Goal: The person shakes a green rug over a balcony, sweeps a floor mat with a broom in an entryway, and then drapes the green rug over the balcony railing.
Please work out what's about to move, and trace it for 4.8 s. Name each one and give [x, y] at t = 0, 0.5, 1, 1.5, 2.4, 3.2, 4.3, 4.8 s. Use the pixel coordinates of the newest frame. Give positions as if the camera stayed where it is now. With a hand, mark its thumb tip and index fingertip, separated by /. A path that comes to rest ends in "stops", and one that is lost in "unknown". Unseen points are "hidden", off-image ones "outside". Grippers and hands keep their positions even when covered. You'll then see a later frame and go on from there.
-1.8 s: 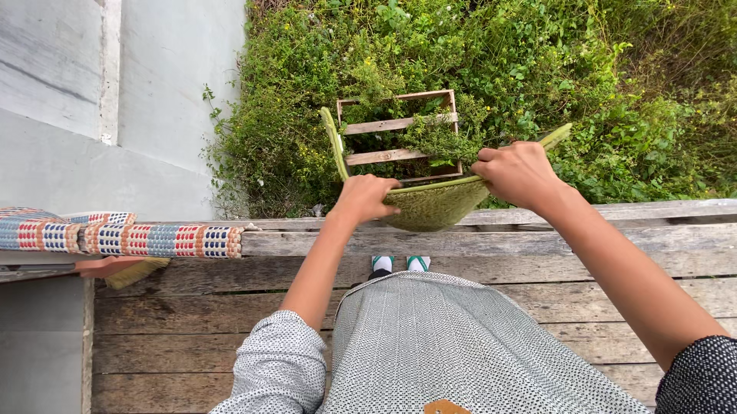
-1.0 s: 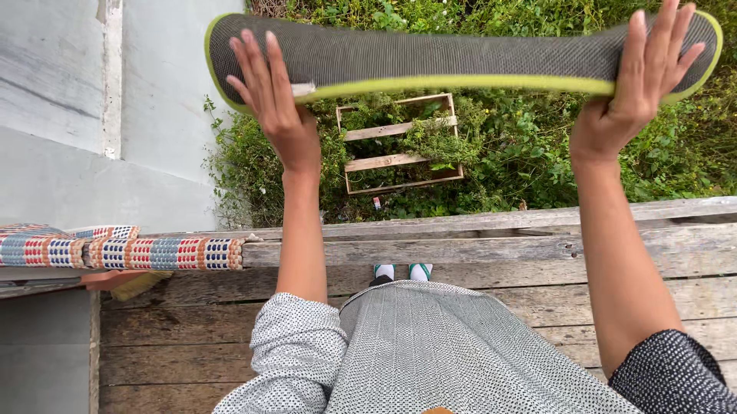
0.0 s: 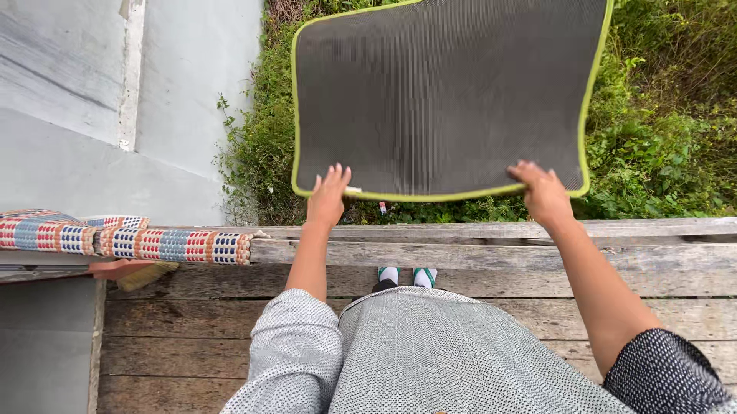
green rug with dark backing: [443, 101] [444, 153] [431, 173] [452, 118] [450, 110] [444, 140] [411, 203] [433, 203]
left hand: [331, 193]/[348, 166] [327, 145]/[338, 114] [341, 234]/[352, 225] [311, 105]/[316, 64] [307, 99]/[318, 59] [320, 122]/[335, 92] [428, 186]/[422, 170] [410, 210]/[412, 208]
right hand: [532, 185]/[509, 167] [555, 123]/[538, 105] [528, 236]/[506, 225] [589, 76]/[578, 45] [578, 72]/[565, 42] [561, 113]/[544, 92] [439, 187]/[437, 179] [465, 211]/[453, 150]

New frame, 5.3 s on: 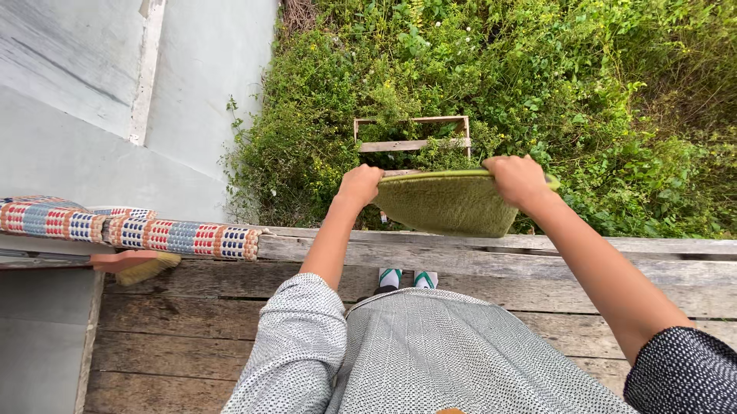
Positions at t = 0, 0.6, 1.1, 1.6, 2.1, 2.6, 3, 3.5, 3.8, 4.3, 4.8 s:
green rug with dark backing: [449, 200] [418, 131] [451, 135] [442, 244] [459, 132] [434, 179] [427, 175] [370, 185] [344, 266] [362, 276] [355, 223]
left hand: [372, 184]/[381, 179] [369, 227]/[378, 226] [368, 107]/[387, 61] [389, 236]/[391, 235] [426, 154]/[431, 151] [389, 182]/[400, 127] [372, 160]/[378, 146] [252, 272]/[259, 269] [255, 383]/[258, 377] [263, 387]/[266, 376] [282, 361]/[279, 362]
right hand: [497, 176]/[491, 173] [487, 227]/[463, 218] [537, 97]/[519, 68] [505, 244]/[492, 244] [486, 119]/[508, 152] [482, 175]/[448, 165] [487, 153]/[462, 139] [406, 265]/[371, 242] [352, 382]/[332, 360] outside/[339, 386] [358, 360]/[365, 351]

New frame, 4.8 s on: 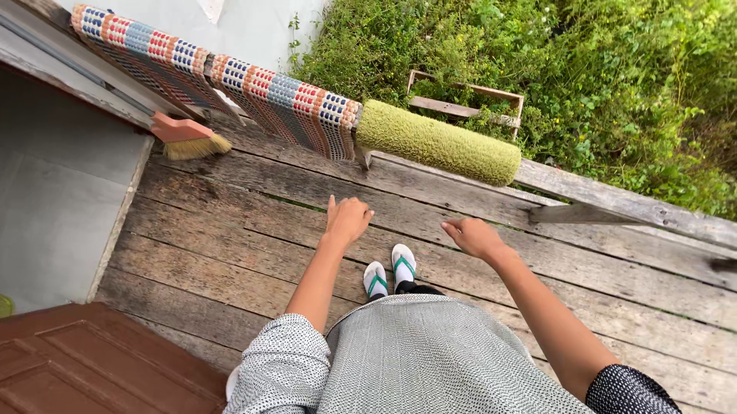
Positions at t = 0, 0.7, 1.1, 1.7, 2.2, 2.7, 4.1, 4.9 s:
green shaggy floor mat: [5, 306] [5, 306] [5, 306] [5, 306] [5, 306] [5, 306] outside outside
left hand: [372, 212]/[365, 215] [213, 184]/[216, 184] [62, 204]/[59, 203] outside outside outside outside outside
right hand: [445, 228]/[446, 227] [232, 154]/[243, 175] [65, 191]/[74, 225] outside outside outside outside outside

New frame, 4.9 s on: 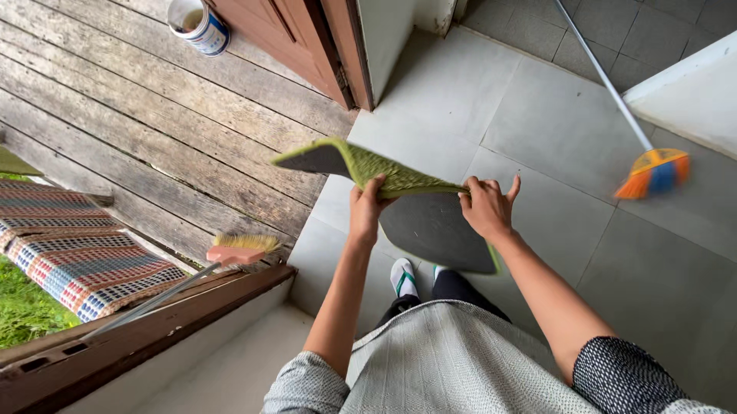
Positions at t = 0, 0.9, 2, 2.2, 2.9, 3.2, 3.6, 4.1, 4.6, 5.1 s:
green shaggy floor mat: [409, 195] [412, 178] [396, 189] stops
orange and blue broom with metal handle: [616, 98] [616, 98] [616, 98] [616, 98] [616, 98] [587, 64] [574, 62] [602, 33] [610, 26] [622, 158]
left hand: [378, 179]/[386, 178] [313, 237]/[323, 237] [596, 119]/[594, 124] [641, 82]/[636, 96] [604, 27]/[601, 42] [543, 60]/[540, 64] [528, 78]/[524, 82] outside outside [671, 136]/[665, 126]
right hand: [463, 196]/[468, 194] [461, 208]/[462, 197] [698, 172]/[692, 180] [736, 147]/[726, 161] [641, 50]/[639, 55] [596, 69]/[603, 64] [590, 79]/[594, 73] [631, 45]/[633, 32] [709, 65]/[708, 53] [704, 128]/[687, 145]

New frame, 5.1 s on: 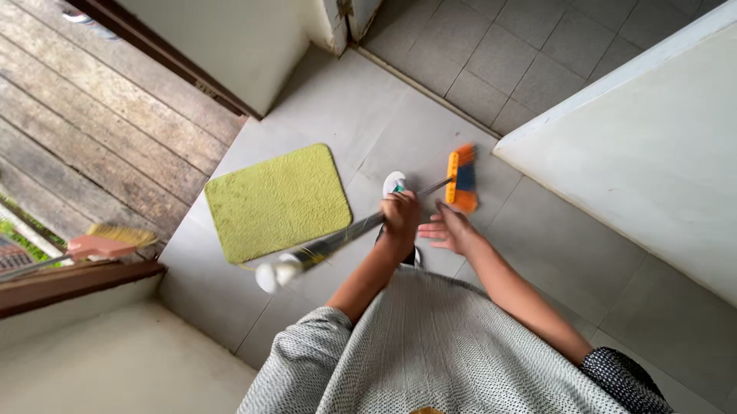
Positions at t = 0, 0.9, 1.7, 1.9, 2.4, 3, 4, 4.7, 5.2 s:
orange and blue broom with metal handle: [382, 216] [421, 233] [361, 246] [295, 258] [360, 228] [266, 249] [334, 242] [360, 258] [277, 297]
left hand: [406, 205]/[402, 195] [221, 315]/[232, 287] [187, 288]/[188, 269] [175, 288]/[176, 272] [188, 270]/[190, 257] [125, 284]/[131, 273] [161, 282]/[167, 270] [170, 284]/[175, 271] [157, 295]/[163, 283]
right hand: [437, 202]/[429, 215] [373, 243]/[378, 246] [326, 273]/[343, 274] [246, 276]/[262, 275] [306, 245]/[323, 248] [200, 267]/[216, 266] [252, 276]/[271, 273] [281, 278]/[297, 282] [180, 304]/[193, 300]

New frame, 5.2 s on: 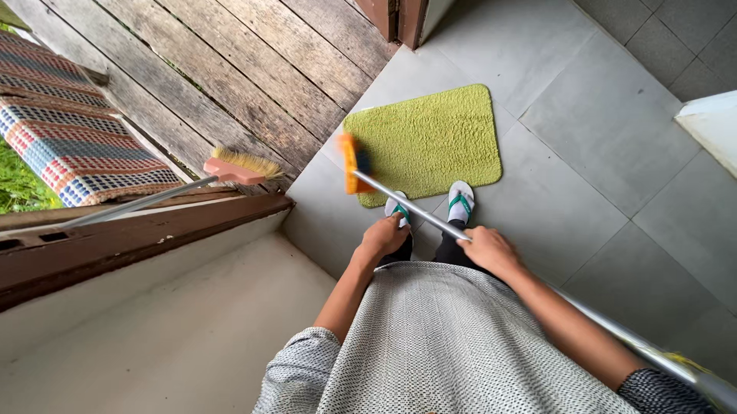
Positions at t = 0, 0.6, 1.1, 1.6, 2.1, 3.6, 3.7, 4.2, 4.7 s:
orange and blue broom with metal handle: [484, 246] [625, 183] [470, 223] [629, 222] [532, 275] [623, 284] [669, 283] [527, 286] [598, 223]
left hand: [407, 228]/[401, 216] [410, 221]/[403, 210] [403, 222]/[396, 215] [434, 228]/[425, 219] [452, 264]/[442, 254] [448, 280]/[437, 268] [453, 278]/[442, 266] [445, 280]/[435, 270] [430, 233]/[421, 225]
right hand: [460, 241]/[463, 239] [616, 192]/[627, 197] [444, 218]/[450, 211] [637, 238]/[647, 244] [501, 269]/[504, 264] [618, 289]/[635, 296] [673, 292]/[686, 297] [483, 274]/[492, 272] [589, 224]/[602, 234]

